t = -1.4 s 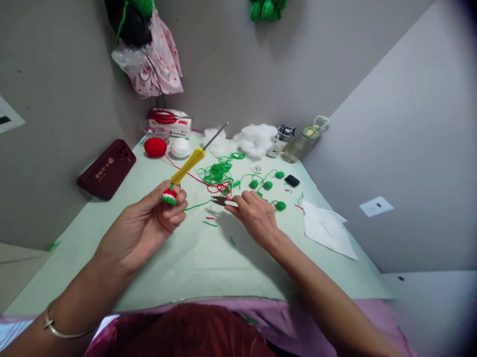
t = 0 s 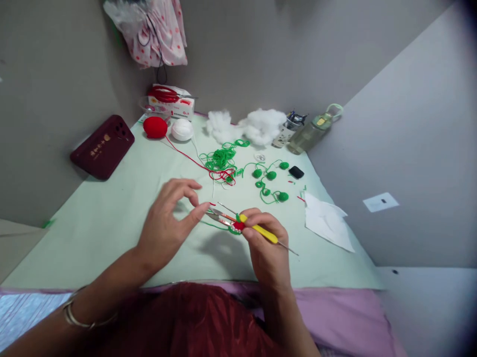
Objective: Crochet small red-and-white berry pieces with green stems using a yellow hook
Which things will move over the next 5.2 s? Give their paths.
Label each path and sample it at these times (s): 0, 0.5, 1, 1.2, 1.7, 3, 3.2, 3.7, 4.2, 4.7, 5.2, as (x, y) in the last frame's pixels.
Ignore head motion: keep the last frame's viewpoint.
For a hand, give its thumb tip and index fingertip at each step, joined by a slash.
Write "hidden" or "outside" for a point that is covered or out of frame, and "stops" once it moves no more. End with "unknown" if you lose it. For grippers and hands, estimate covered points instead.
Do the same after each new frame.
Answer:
yellow-handled crochet hook: (259, 230) (253, 238) (257, 235) (259, 234) (266, 235) (264, 228) (259, 230) (258, 230) (259, 233) (258, 233) (267, 241)
red, white and green crochet berry piece: (237, 227) (231, 233) (232, 238) (236, 246) (240, 245) (236, 229) (232, 226) (233, 226) (229, 226) (233, 225) (234, 240)
left hand: (212, 202)/(201, 210) (232, 227)/(231, 228) (227, 228)/(220, 230) (231, 225)/(227, 228) (226, 208)/(221, 219) (226, 230)/(230, 224) (226, 226)/(232, 227) (229, 228)/(232, 226) (230, 221)/(226, 220) (231, 225)/(228, 229) (207, 190)/(210, 207)
right hand: (240, 229)/(246, 226) (230, 237)/(238, 236) (238, 239)/(248, 240) (241, 245)/(253, 244) (249, 245)/(259, 244) (241, 222)/(243, 224) (231, 226)/(237, 224) (233, 221)/(232, 224) (232, 227)/(235, 225) (232, 227)/(235, 225) (236, 240)/(244, 239)

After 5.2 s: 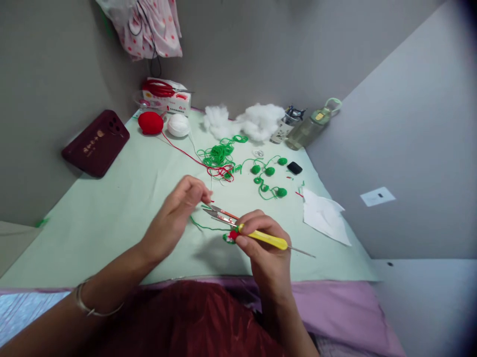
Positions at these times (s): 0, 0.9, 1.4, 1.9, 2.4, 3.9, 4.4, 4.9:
yellow-handled crochet hook: (265, 237) (266, 248) (260, 271) (268, 280) (275, 272) (272, 239) (247, 285) (274, 279)
red, white and green crochet berry piece: (232, 236) (236, 234) (234, 227) (231, 219) (232, 220) (226, 214) stops
left hand: (204, 186)/(207, 203) (238, 227)/(241, 201) (238, 232)/(233, 191) (231, 220)/(224, 185) (234, 220)/(227, 190) (217, 216)/(233, 205) (219, 214)/(224, 190) (229, 219)/(225, 189)
right hand: (234, 237)/(242, 236) (237, 236)/(240, 236) (242, 238)/(234, 230) (244, 255)/(232, 241) (252, 248)/(245, 235) (247, 227)/(235, 220) (229, 245)/(221, 235) (243, 243)/(234, 236)

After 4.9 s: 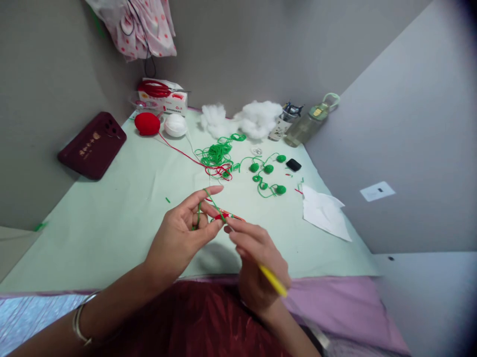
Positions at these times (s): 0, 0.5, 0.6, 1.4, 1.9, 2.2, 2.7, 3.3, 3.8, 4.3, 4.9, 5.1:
yellow-handled crochet hook: (270, 277) (263, 271) (276, 230) (239, 280) (242, 273) (254, 274) (287, 252) (288, 266) (284, 240) (286, 234) (245, 267) (285, 243)
red, white and green crochet berry piece: (221, 216) (217, 214) (219, 216) (223, 213) (226, 216) (229, 226) (222, 221) (225, 221) (223, 224) (233, 229) (228, 227) (228, 224)
left hand: (225, 218)/(221, 188) (221, 216)/(217, 186) (222, 217)/(217, 186) (226, 211)/(223, 187) (228, 215)/(225, 189) (235, 226)/(237, 203) (229, 222)/(227, 187) (231, 222)/(227, 185) (223, 225)/(238, 200) (236, 231)/(240, 204) (238, 219)/(238, 201) (233, 218)/(236, 199)
right hand: (240, 242)/(229, 235) (235, 237)/(223, 231) (251, 225)/(234, 223) (224, 243)/(211, 240) (230, 240)/(219, 231) (234, 240)/(226, 233) (251, 236)/(243, 232) (251, 244)/(244, 237) (258, 231)/(250, 228) (263, 227)/(257, 228) (234, 236)/(226, 226) (256, 228)/(249, 221)

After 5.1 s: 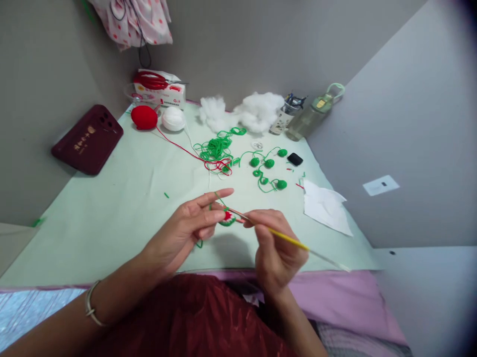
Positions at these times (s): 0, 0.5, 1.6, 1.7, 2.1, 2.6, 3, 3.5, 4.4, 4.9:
yellow-handled crochet hook: (285, 238) (268, 243) (274, 234) (252, 257) (274, 226) (287, 235) (269, 245) (272, 234) (286, 220) (280, 238)
red, white and green crochet berry piece: (227, 218) (233, 225) (236, 226) (235, 226) (233, 229) (226, 224) (233, 229) (231, 227) (232, 234) (227, 230)
left hand: (231, 212)/(235, 193) (238, 213)/(236, 192) (239, 220)/(233, 186) (238, 216)/(233, 190) (236, 221)/(240, 197) (236, 213)/(240, 202) (237, 215)/(240, 200) (240, 215)/(240, 198) (240, 218)/(242, 199) (236, 211)/(240, 201)
right hand: (255, 223)/(247, 215) (239, 225)/(233, 215) (247, 222)/(238, 213) (236, 228)/(229, 217) (256, 218)/(244, 216) (251, 225)/(240, 216) (246, 225)/(238, 216) (242, 223)/(234, 215) (266, 213)/(255, 214) (252, 224)/(245, 215)

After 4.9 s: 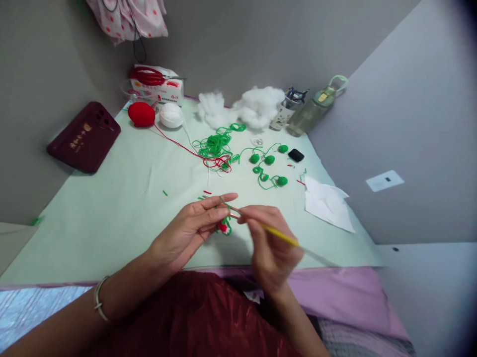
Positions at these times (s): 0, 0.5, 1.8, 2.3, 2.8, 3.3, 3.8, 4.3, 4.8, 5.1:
yellow-handled crochet hook: (277, 234) (290, 225) (265, 205) (270, 148) (278, 149) (237, 169) (233, 171) (230, 178) stops
red, white and green crochet berry piece: (224, 227) (223, 227) (199, 213) (224, 180) (215, 175) stops
left hand: (233, 207)/(237, 197) (233, 212)/(238, 199) (221, 209)/(220, 213) (227, 178)/(237, 171) (218, 168)/(213, 172) (214, 172)/(215, 172) (217, 174)/(209, 177) (215, 179)/(209, 180) (211, 181)/(212, 183) (212, 181)/(209, 181)
right hand: (250, 221)/(242, 211) (264, 215)/(254, 212) (246, 206)/(240, 222) (256, 147)/(251, 162) (261, 144)/(260, 151) (220, 171)/(221, 176) (214, 179)/(218, 171) (219, 182)/(216, 181) stops

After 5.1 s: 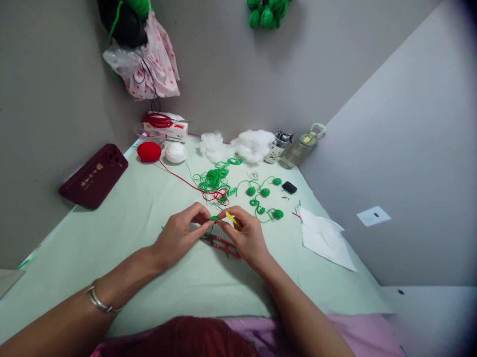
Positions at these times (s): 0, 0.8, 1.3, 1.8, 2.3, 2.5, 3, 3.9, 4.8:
yellow-handled crochet hook: (232, 218) (309, 191) (202, 181) (197, 184) (191, 187) (226, 182) (225, 188) (230, 179) (241, 180)
red, white and green crochet berry piece: (215, 219) (288, 188) (269, 198) (269, 198) (269, 198) (269, 198) (269, 198) (269, 198) hidden
loose red yarn strand: (214, 196) (214, 196) (197, 188) (187, 189) (175, 190) (184, 183) (197, 213) (185, 192) (185, 211)
left hand: (213, 222)/(210, 222) (197, 196)/(195, 199) (173, 182)/(172, 187) (173, 185)/(171, 188) (169, 182)/(170, 182) (141, 170)/(141, 171) (198, 201)/(192, 194) unknown
right hand: (219, 222)/(219, 220) (291, 186)/(287, 187) (196, 187)/(196, 185) unknown

